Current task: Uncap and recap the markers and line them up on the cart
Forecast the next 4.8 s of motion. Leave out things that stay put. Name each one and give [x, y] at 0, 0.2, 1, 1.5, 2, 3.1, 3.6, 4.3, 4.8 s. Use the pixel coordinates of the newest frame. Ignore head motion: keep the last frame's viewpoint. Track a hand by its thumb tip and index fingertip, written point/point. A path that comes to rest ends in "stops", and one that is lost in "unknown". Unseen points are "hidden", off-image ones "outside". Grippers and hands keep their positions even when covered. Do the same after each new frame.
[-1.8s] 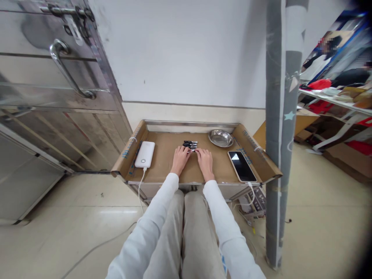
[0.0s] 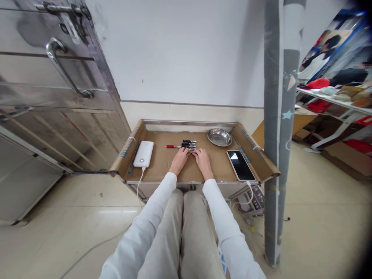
black marker: [189, 149] [189, 149] [189, 149] [189, 149] [188, 151] [172, 150] stops
left hand: [189, 154]/[190, 154] [189, 153]/[190, 154] [188, 153]/[190, 152] [188, 153]/[190, 151] [192, 155]/[190, 153] [174, 151]/[177, 149] [184, 150]/[185, 148] [187, 151]/[187, 151] [190, 152]/[192, 151]

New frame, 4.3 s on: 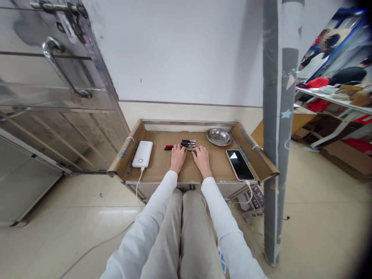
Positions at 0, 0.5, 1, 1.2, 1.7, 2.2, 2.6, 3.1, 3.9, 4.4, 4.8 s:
black marker: [188, 146] [188, 146] [188, 148] [189, 151] [179, 150] [173, 151] stops
black marker: [188, 143] [188, 143] [188, 143] [188, 143] [188, 143] [188, 143] [188, 143] [188, 143] [188, 144] [186, 149] [176, 150]
left hand: [186, 150]/[186, 150] [189, 152]/[191, 151] [191, 154]/[193, 150] [191, 155]/[190, 154] [183, 150]/[183, 148] [175, 154]/[177, 150] [182, 155]/[185, 155] [188, 152]/[189, 152] [191, 151]/[192, 144] [189, 152]/[187, 151] [180, 151]/[178, 149]
right hand: [194, 151]/[193, 151] [193, 152]/[190, 152] [198, 149]/[195, 148] [198, 149]/[196, 149] [192, 155]/[188, 143] [195, 151]/[193, 145] [195, 152]/[194, 151] [193, 151]/[191, 152] [200, 149]/[196, 147] [197, 149]/[195, 148] [192, 152]/[189, 141]

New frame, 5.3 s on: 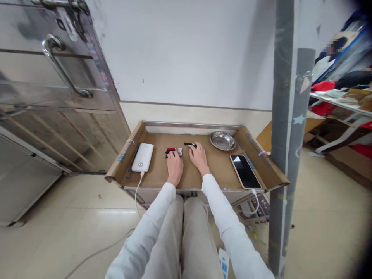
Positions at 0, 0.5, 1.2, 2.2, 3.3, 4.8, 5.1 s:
black marker: [191, 144] [191, 144] [191, 144] [191, 144] [187, 154] [173, 160] [173, 160]
left hand: [177, 157]/[177, 155] [186, 155]/[188, 151] [189, 155]/[193, 153] [188, 153]/[191, 153] [188, 156]/[188, 154] [190, 160]/[191, 161] [190, 161]/[192, 161]
right hand: [191, 150]/[189, 146] [197, 151]/[194, 149] [197, 152]/[195, 153] [196, 153]/[193, 151] [199, 157]/[197, 154] [196, 160]/[192, 156] [195, 160]/[193, 156]

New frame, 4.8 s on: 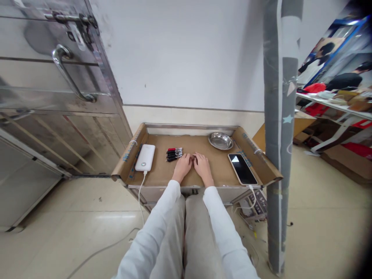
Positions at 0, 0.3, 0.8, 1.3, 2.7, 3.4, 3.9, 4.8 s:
black marker: [174, 160] [174, 160] [174, 159] [185, 156] [182, 148] [191, 149] stops
left hand: [190, 159]/[192, 160] [190, 160]/[192, 160] [179, 158]/[177, 155] [191, 157]/[189, 156] [185, 148]/[186, 146] [193, 153]/[192, 152] [192, 151]/[192, 150] [189, 150]/[189, 148]
right hand: [196, 160]/[193, 156] [196, 159]/[193, 155] [196, 159]/[193, 155] [194, 158]/[189, 155] [198, 153]/[195, 152] stops

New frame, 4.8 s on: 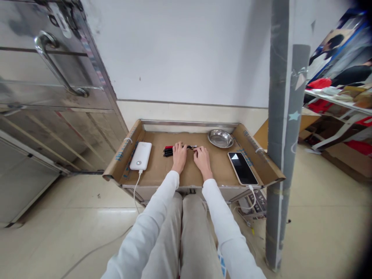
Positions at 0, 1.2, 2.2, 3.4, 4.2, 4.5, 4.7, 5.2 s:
black marker: [171, 153] [171, 153] [171, 153] [171, 153] [182, 152] [188, 153] stops
black marker: [171, 156] [187, 151] [191, 150] stops

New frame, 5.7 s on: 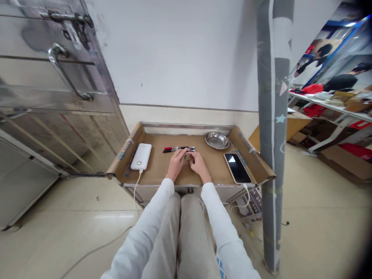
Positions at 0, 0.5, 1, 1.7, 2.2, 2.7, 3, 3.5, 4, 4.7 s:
black marker: [170, 151] [170, 151] [170, 151] [170, 151] [170, 151] [170, 151] [169, 151] [175, 151] [184, 151] [185, 152]
left hand: [186, 155]/[190, 150] [185, 154]/[189, 149] [179, 150]/[179, 146] [183, 155]/[186, 154] [186, 155]/[186, 156] [182, 153]/[182, 154] [176, 155]/[173, 148] [179, 151]/[178, 151] [188, 154]/[184, 147] [179, 149]/[178, 146]

